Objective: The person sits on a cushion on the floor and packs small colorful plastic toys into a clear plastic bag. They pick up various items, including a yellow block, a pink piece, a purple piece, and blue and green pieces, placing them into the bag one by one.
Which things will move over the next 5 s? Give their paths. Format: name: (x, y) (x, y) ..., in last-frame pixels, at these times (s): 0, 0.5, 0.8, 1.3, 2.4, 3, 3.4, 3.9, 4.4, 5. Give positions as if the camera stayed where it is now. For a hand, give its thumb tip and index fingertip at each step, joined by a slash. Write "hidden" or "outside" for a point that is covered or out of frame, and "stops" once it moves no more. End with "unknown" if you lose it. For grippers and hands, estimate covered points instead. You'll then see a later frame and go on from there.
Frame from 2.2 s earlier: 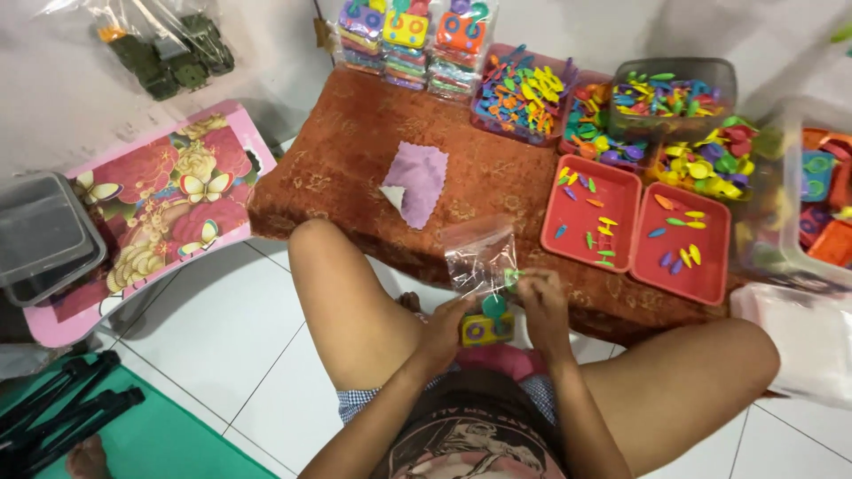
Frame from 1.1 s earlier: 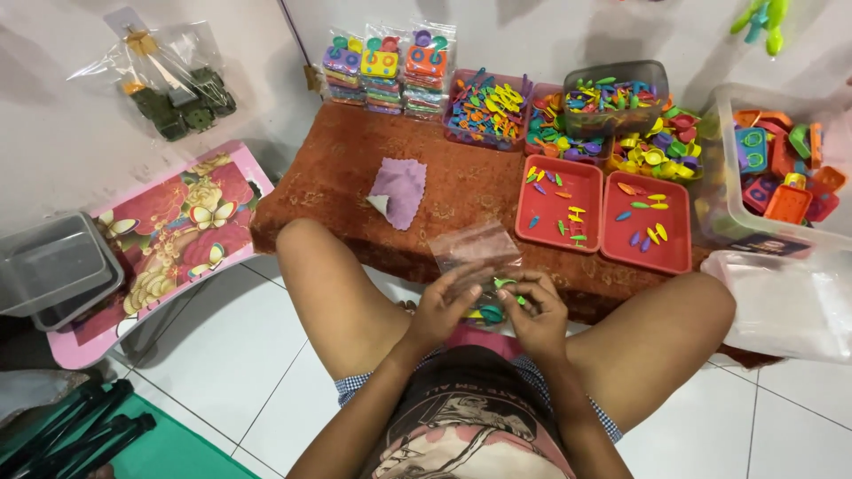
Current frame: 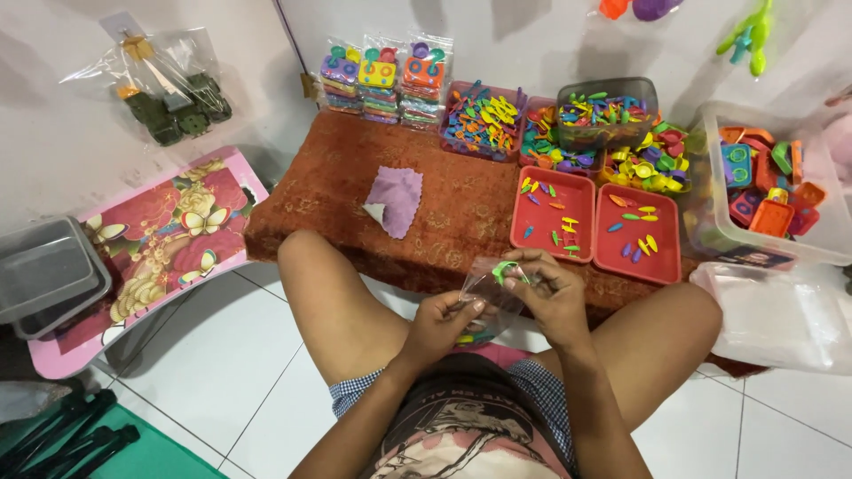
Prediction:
small green toy pan: (503, 270) (507, 273) (510, 276) (504, 289) (509, 280) (511, 280) (508, 284) (508, 291) stops
left hand: (487, 303)/(491, 298) (495, 315)/(498, 314) (493, 315)/(499, 301) (491, 313)/(494, 304) (490, 304)/(502, 289) (488, 303)/(505, 291) (489, 302)/(505, 293) (491, 299)/(498, 289) (489, 300)/(500, 290) (499, 307)/(499, 282)

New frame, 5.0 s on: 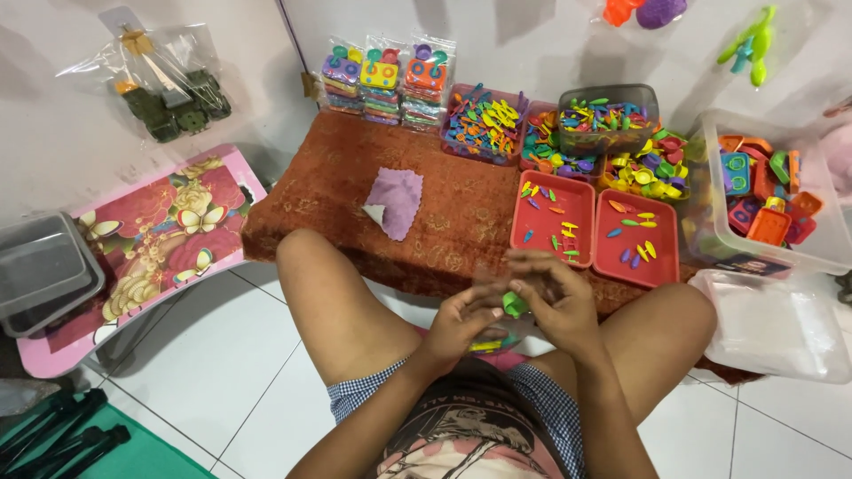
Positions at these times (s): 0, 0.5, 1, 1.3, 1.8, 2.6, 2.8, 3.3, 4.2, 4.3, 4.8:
clear plastic bag with yellow and teal toys: (498, 317) (504, 301) (502, 289) (499, 283) (496, 294) (487, 294) (484, 275) (483, 287) (485, 291) (486, 291) (497, 266)
small green toy pan: (513, 303) (520, 283) (512, 282) (495, 275) (497, 282) (475, 304) (477, 297) (481, 301) (477, 306) (480, 308) (483, 299)
left hand: (503, 312)/(502, 286) (503, 313)/(497, 272) (496, 331)/(494, 314) (497, 329)/(495, 309) (494, 330)/(491, 308) (491, 325)/(489, 304) (473, 293)/(485, 293) (476, 294)/(485, 301) (474, 292)/(481, 282) (480, 295)/(481, 283) (473, 284)/(461, 273)
right hand: (508, 285)/(511, 266) (532, 281)/(534, 267) (532, 277)/(536, 260) (515, 287)/(519, 266) (511, 276)/(512, 269) (494, 300)/(501, 276) (493, 315)/(509, 279) (497, 303)/(498, 290) (506, 297)/(507, 289) (508, 296)/(510, 291) (523, 289)/(537, 292)

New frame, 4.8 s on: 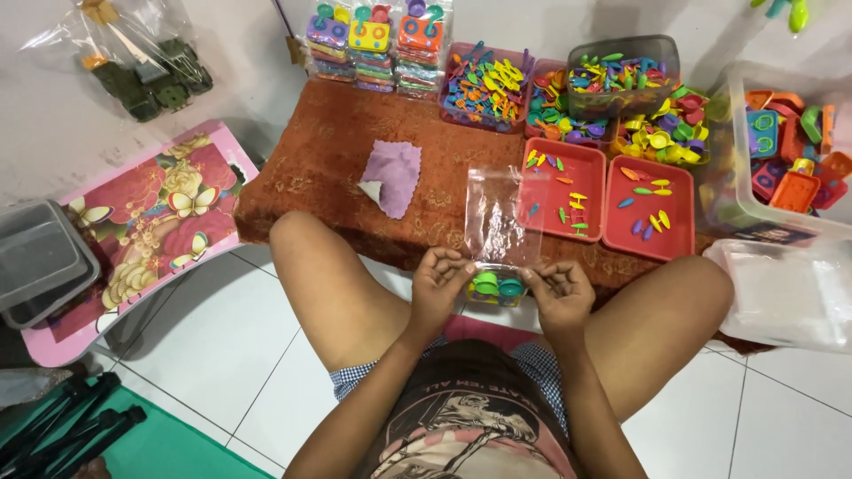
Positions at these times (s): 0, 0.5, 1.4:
clear plastic bag with yellow and teal toys: (499, 246) (504, 245) (495, 290)
small green toy pan: (485, 282) (491, 261) (482, 278)
left hand: (473, 267)/(461, 255) (482, 258)/(481, 239) (495, 300)/(487, 271)
right hand: (527, 270)/(542, 273) (528, 262)/(536, 249) (523, 287)/(543, 244)

